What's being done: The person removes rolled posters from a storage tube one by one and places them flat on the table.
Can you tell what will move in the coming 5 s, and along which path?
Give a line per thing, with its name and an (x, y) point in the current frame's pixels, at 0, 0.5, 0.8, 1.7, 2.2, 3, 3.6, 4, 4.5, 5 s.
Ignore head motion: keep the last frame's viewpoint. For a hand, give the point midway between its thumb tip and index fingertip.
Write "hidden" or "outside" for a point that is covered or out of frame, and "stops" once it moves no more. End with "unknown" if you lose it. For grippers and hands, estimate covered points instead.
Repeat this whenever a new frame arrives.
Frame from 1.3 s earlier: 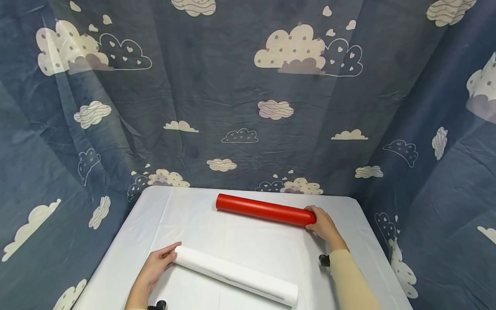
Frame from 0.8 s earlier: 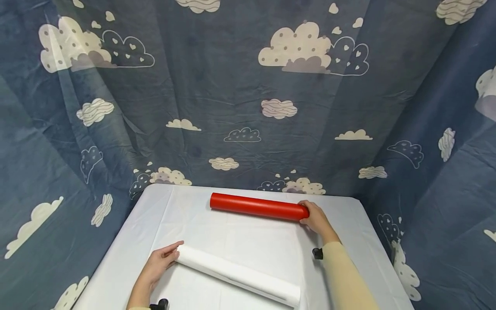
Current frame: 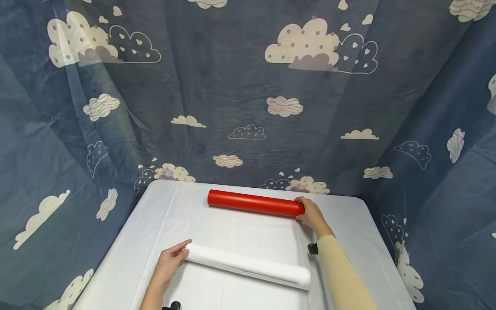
racing poster with white back: (247, 265) (251, 263) (251, 263) (251, 263) (252, 265) (249, 269) (255, 264) (260, 261) stops
left hand: (198, 244) (201, 244) (201, 245) (209, 239) (234, 253) (240, 270) (257, 285) (268, 288) (273, 285) (272, 279)
right hand: (302, 208) (301, 202) (301, 216) (289, 268) (289, 269) (288, 256) (277, 244) (278, 243) (277, 257) (277, 263)

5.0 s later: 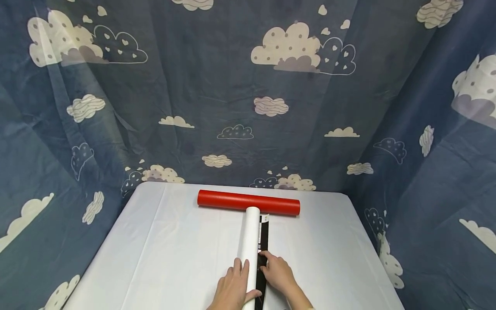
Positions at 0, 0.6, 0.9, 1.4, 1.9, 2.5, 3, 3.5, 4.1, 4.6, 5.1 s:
left hand: (262, 274) (262, 278) (264, 276) (257, 271) (256, 272) (256, 270) (255, 269) (254, 269) (251, 270) stops
right hand: (267, 258) (267, 258) (268, 259) (268, 258) (270, 258) (273, 257) (274, 257) (275, 258) (277, 257) stops

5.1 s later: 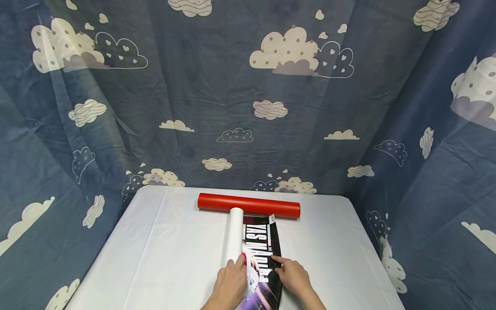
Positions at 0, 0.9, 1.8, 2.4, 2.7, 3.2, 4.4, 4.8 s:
left hand: (249, 274) (245, 271) (243, 269) (239, 268) (237, 268) (236, 269) (230, 264) (229, 264)
right hand: (281, 261) (285, 262) (291, 261) (294, 262) (295, 261) (298, 261) (302, 261) (303, 262)

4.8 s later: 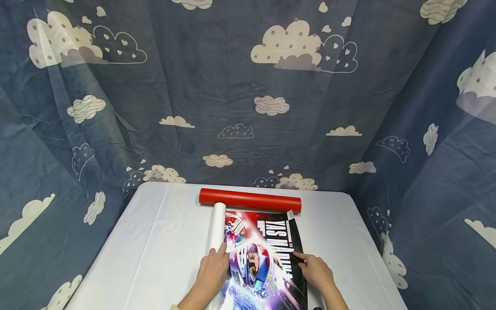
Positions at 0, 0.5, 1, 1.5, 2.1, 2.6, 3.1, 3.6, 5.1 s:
left hand: (231, 261) (230, 262) (230, 263) (227, 262) (225, 263) (223, 262) (223, 262) (220, 262) (217, 262)
right hand: (304, 258) (304, 259) (307, 259) (308, 258) (310, 259) (311, 258) (313, 259) (315, 259) (320, 258)

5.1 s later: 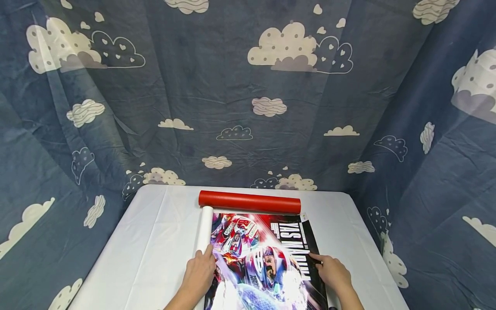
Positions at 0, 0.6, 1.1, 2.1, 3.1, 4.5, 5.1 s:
racing poster with white back: (256, 260) (256, 260) (256, 260) (256, 261) (254, 262) (248, 262) (246, 257)
left hand: (217, 263) (215, 264) (213, 266) (208, 264) (202, 264) (177, 256) (163, 240)
right hand: (320, 258) (322, 258) (323, 259) (326, 259) (330, 260) (334, 266) (344, 257)

